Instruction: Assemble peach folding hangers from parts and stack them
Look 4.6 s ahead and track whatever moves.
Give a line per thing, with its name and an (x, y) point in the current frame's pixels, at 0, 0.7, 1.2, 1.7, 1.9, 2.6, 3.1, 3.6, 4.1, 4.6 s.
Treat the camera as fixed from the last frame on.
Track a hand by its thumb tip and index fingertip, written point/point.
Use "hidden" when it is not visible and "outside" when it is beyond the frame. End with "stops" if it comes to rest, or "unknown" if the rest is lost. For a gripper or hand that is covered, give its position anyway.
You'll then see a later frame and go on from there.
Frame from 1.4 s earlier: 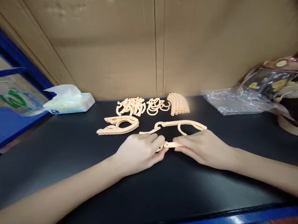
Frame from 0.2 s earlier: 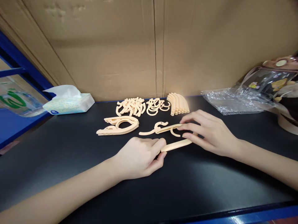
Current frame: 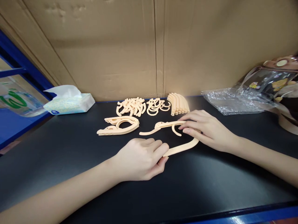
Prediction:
peach folding hanger: (183, 138) (185, 136) (184, 139) (183, 137) (179, 137) (173, 139) (166, 148) (162, 151) (161, 151) (155, 141)
peach hooked hanger end piece: (153, 131) (153, 131) (153, 131) (153, 131) (153, 131) (153, 131) (153, 131) (153, 131) (164, 126) (190, 134)
left hand: (164, 156)/(159, 158) (154, 143)/(169, 144) (169, 164)/(165, 156) (159, 154)/(171, 153) (157, 147)/(170, 145) (157, 137)/(152, 143) (162, 144)/(153, 138) (154, 141)/(155, 142) (156, 141)/(154, 146) (150, 135)/(153, 135)
right hand: (185, 130)/(181, 131) (188, 121)/(182, 119) (185, 123)/(181, 122) (184, 127)/(179, 125) (183, 133)/(177, 131) (181, 143)/(174, 139) (178, 167)/(166, 146) (182, 134)/(175, 126) (180, 131)/(171, 120) (187, 122)/(182, 125)

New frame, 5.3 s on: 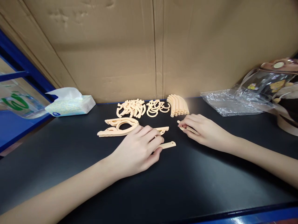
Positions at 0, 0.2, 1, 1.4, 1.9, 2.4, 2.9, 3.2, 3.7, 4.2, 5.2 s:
peach folding hanger: (159, 139) (159, 140) (159, 143) (159, 143) (160, 143) (163, 143) (166, 138) (165, 135) (164, 135) (167, 136) (167, 138)
peach hooked hanger end piece: (185, 127) (179, 132) (180, 138) (181, 138) (182, 137) (182, 138) (181, 138) (180, 134) (181, 134) (182, 138) (184, 142)
left hand: (160, 146)/(161, 145) (162, 151)/(162, 149) (163, 155)/(163, 147) (163, 155)/(160, 150) (162, 153)/(159, 154) (166, 152)/(162, 152) (168, 146)/(163, 150) (166, 144)/(162, 147) (166, 143)/(161, 147) (166, 147)/(167, 148) (166, 147)/(166, 147)
right hand: (185, 129)/(181, 130) (187, 132)/(180, 134) (182, 141)/(185, 141) (182, 142)/(186, 140) (182, 139)/(184, 138) (183, 137)/(186, 141) (181, 138)/(183, 144) (179, 133)/(182, 140) (175, 140)/(181, 143) (177, 141)/(183, 142) (178, 142)/(186, 143)

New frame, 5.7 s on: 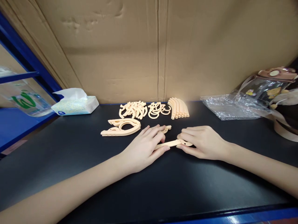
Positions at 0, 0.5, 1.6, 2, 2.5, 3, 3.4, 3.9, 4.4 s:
peach folding hanger: (167, 140) (161, 142) (166, 146) (170, 142) (172, 142) (169, 148) (169, 149) (167, 141) (123, 122)
peach hooked hanger end piece: (185, 142) (180, 138) (183, 149) (179, 132) (171, 129) (162, 138) (161, 139) (156, 134) (114, 118)
left hand: (168, 147)/(164, 145) (168, 161)/(163, 130) (168, 163)/(163, 123) (159, 139)/(166, 129) (161, 144)/(165, 129) (168, 169)/(168, 130) (167, 164)/(169, 133) (166, 155)/(164, 124) (121, 130)/(120, 109)
right hand: (180, 145)/(185, 145) (184, 148)/(180, 150) (195, 159)/(175, 159) (188, 140)/(181, 145) (180, 145)/(176, 138) (181, 168)/(166, 140) (176, 163)/(164, 141) (186, 130)/(175, 121) (181, 144)/(172, 133)

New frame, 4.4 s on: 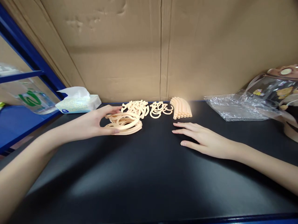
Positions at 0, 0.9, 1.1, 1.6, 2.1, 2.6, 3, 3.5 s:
left hand: (122, 129)/(122, 108) (123, 131)/(126, 112) (123, 132)/(126, 112) (124, 132)/(126, 112) (125, 132)/(126, 114) (131, 138)/(133, 108) (161, 161)/(166, 133) unknown

